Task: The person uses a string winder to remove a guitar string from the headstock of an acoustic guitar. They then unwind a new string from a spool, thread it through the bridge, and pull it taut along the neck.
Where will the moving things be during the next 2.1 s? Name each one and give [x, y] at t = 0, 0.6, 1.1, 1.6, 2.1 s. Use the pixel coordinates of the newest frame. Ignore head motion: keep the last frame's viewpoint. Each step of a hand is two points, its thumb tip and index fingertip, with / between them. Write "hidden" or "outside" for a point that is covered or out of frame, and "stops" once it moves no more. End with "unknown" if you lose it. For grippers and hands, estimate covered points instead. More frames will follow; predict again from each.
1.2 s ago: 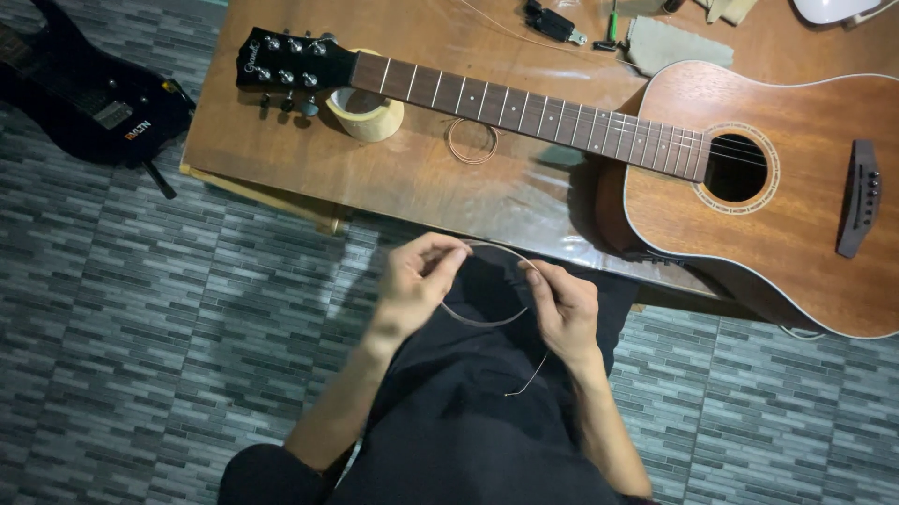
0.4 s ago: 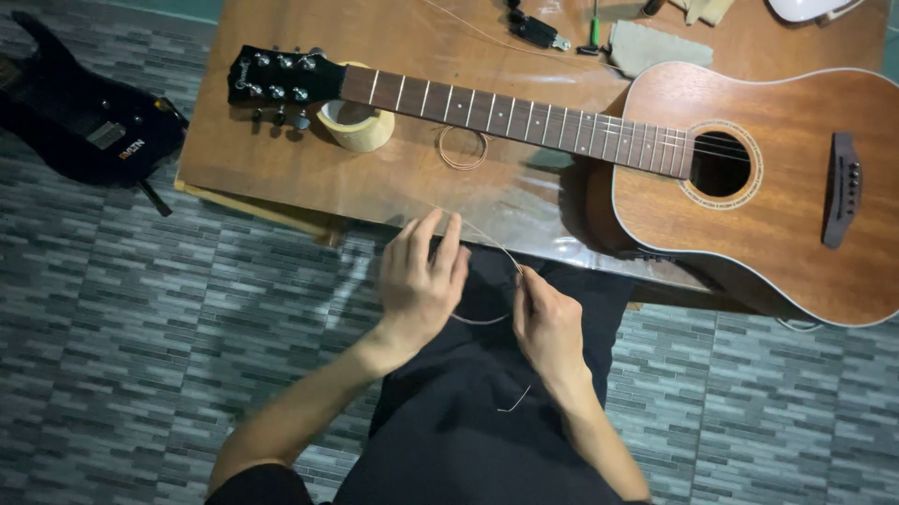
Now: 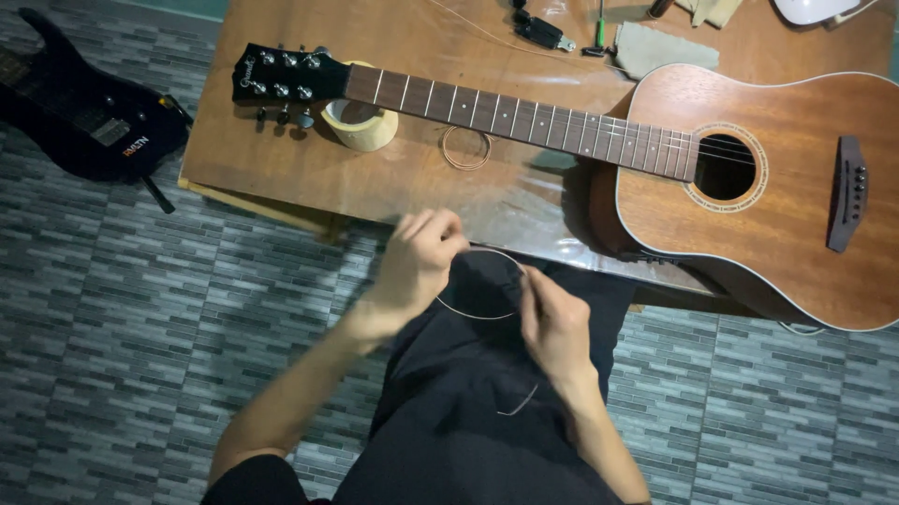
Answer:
bronze guitar string: [482, 317] [476, 313] [498, 317] [470, 322] [442, 306]
left hand: [456, 238]/[460, 248] [338, 223]/[414, 228] [503, 288]/[505, 289] [290, 332]/[286, 312] [109, 301]/[132, 301]
right hand: [525, 279]/[519, 266] [543, 272]/[536, 256] [518, 287]/[511, 279] [552, 302]/[543, 293] [679, 298]/[678, 290]

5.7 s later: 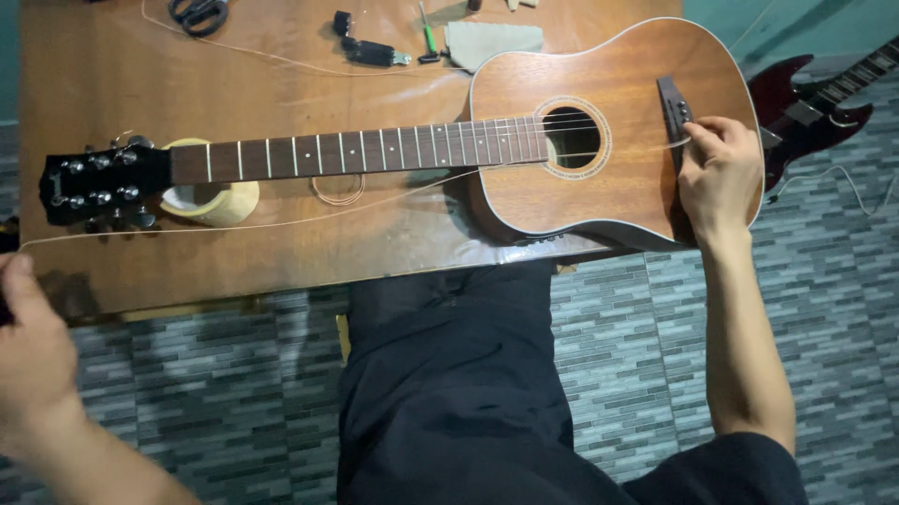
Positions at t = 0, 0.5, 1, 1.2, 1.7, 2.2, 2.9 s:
bronze guitar string: [362, 208] [373, 240] [372, 262] [384, 273] [377, 256] [388, 242] [389, 213]
black bridge pin: hidden hidden hidden hidden hidden [699, 135] [683, 125]
right hand: [693, 139]/[685, 125] [665, 58]/[657, 17] [445, 47]/[430, 54] [443, 54]/[434, 52] [547, 29]/[535, 26] [710, 129]/[716, 123] [697, 148]/[682, 127]

